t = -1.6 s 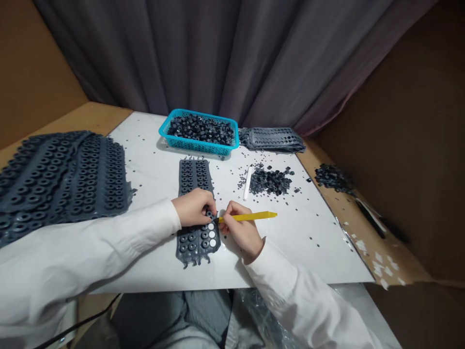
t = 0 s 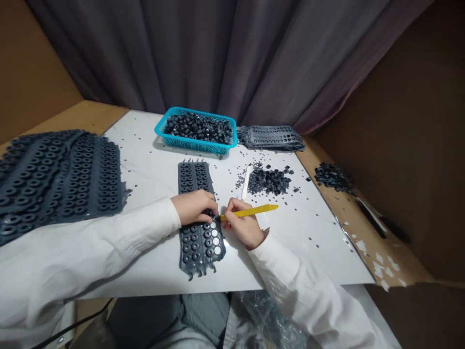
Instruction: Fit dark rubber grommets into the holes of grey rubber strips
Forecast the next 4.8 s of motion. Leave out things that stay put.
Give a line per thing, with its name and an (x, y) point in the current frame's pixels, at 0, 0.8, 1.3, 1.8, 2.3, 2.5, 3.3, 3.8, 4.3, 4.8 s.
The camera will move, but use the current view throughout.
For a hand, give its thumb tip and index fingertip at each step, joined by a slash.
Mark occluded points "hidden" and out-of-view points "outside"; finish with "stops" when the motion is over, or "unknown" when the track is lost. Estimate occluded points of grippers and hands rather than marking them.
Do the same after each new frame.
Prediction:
yellow craft knife: (248, 212) (255, 210) (257, 205) (255, 206) (249, 206) (249, 206) (248, 194) (248, 195) (247, 198) (249, 192)
dark rubber grommet: (214, 217) (198, 153) hidden hidden hidden hidden hidden hidden hidden hidden
dark rubber grommet: hidden hidden hidden hidden (219, 212) (217, 208) (206, 191) hidden hidden hidden
left hand: (212, 220)/(214, 217) (198, 152)/(196, 154) (186, 106)/(187, 106) (194, 121)/(194, 117) (214, 211)/(217, 210) (215, 211)/(214, 213) (204, 195)/(217, 188) (213, 190)/(217, 193) (217, 205)/(216, 209) (209, 183)/(209, 183)
right hand: (226, 214)/(230, 218) (230, 208)/(234, 211) (234, 202)/(238, 206) (233, 205)/(237, 208) (228, 208)/(232, 212) (228, 208)/(233, 213) (227, 198)/(232, 201) (227, 199)/(231, 202) (226, 201)/(231, 206) (228, 195)/(232, 198)

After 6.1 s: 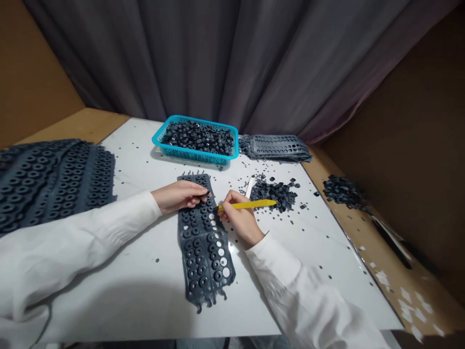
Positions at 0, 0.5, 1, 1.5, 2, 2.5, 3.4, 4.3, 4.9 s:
yellow craft knife: (247, 206) (249, 209) (248, 211) (251, 212) (248, 215) (247, 210) (241, 211) (210, 287) (241, 270)
grey rubber grommet strip: (201, 233) (201, 233) (201, 233) (201, 233) (201, 233) (202, 233) (204, 235) (201, 231) (191, 238)
dark rubber grommet: hidden hidden hidden hidden hidden hidden hidden (194, 183) (180, 195)
left hand: (210, 193)/(209, 197) (203, 163)/(204, 169) unknown
right hand: (225, 205)/(228, 208) (226, 206)/(228, 209) (228, 208)/(229, 211) (229, 207)/(231, 211) (226, 209)/(228, 212) (227, 208)/(229, 214) (224, 207)/(227, 216) (200, 282)/(205, 286) (208, 243)/(206, 243)

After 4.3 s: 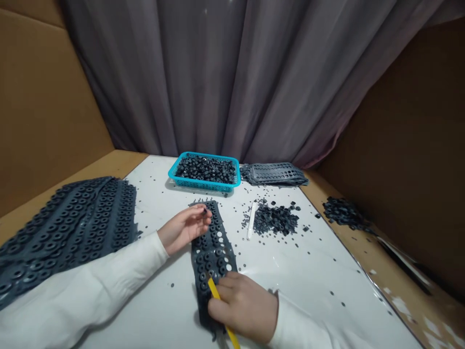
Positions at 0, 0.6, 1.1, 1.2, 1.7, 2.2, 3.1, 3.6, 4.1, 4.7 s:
yellow craft knife: (223, 312) (251, 287) (245, 228) (244, 228) (244, 228) (242, 228) (239, 225) (238, 227) (247, 232) (238, 229)
grey rubber grommet strip: (211, 255) (203, 262) (205, 264) (205, 263) (204, 262) (204, 259) (204, 260) (204, 261) stops
dark rubber grommet: (206, 209) (193, 221) hidden hidden hidden hidden hidden hidden hidden hidden
left hand: (203, 212)/(203, 208) (205, 224)/(207, 223) (213, 232)/(219, 230) (213, 233)/(219, 231) (216, 232)/(216, 235) stops
right hand: (213, 307)/(218, 311) (220, 262)/(218, 264) (234, 227)/(230, 231) (234, 227)/(230, 231) (233, 227)/(230, 232) (232, 227)/(230, 233) (230, 227)/(231, 233) (230, 227)/(231, 233) (231, 229)/(232, 232) (226, 227)/(230, 234)

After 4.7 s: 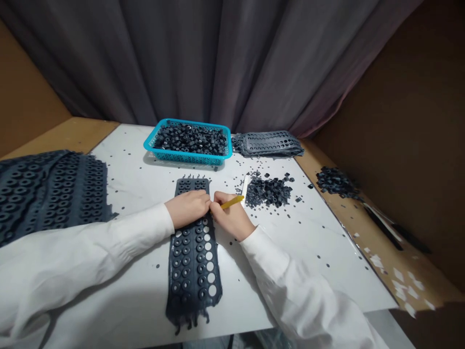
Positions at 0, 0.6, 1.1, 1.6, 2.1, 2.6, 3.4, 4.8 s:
yellow craft knife: (228, 205) (233, 206) (236, 204) (236, 203) (244, 208) (246, 225) (243, 204) (238, 202)
left hand: (205, 206)/(204, 209) (204, 209)/(205, 210) (205, 209)/(204, 212) (205, 202)/(206, 206) (204, 196)/(203, 197) (206, 186)/(210, 198) (196, 170)/(197, 166) (206, 205)/(208, 204)
right hand: (214, 204)/(219, 211) (217, 206)/(219, 211) (213, 210)/(218, 210) (213, 208)/(218, 211) (216, 203)/(219, 203) (224, 199)/(225, 198) (225, 200)/(217, 197) (221, 201)/(223, 208)

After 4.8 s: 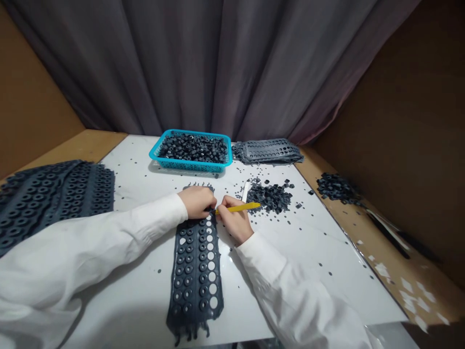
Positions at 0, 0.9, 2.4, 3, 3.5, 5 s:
yellow craft knife: (238, 208) (239, 210) (238, 208) (236, 207) (245, 209) (235, 194)
left hand: (207, 212)/(209, 210) (208, 211)/(210, 211) (210, 211)/(210, 212) (208, 190)/(207, 192) (206, 194)/(209, 194) unknown
right hand: (221, 208)/(223, 214) (222, 208)/(224, 214) (221, 207)/(223, 212) (220, 207)/(223, 213) (226, 203)/(226, 202) (220, 198)/(223, 203)

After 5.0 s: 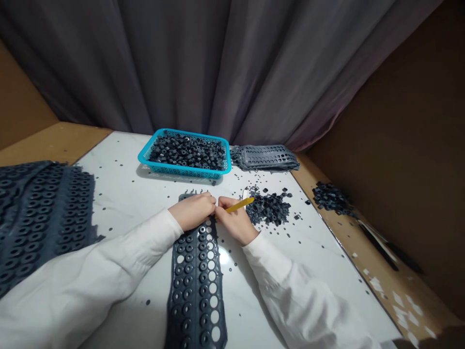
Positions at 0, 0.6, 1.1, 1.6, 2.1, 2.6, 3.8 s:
yellow craft knife: (235, 207) (234, 206) (235, 205) (236, 204) (234, 205) (234, 207) (268, 201)
right hand: (219, 210)/(223, 217) (218, 209)/(222, 215) (220, 208)/(223, 214) (220, 207)/(223, 213) (218, 208)/(221, 215) (218, 209)/(220, 215) (228, 188)/(228, 187)

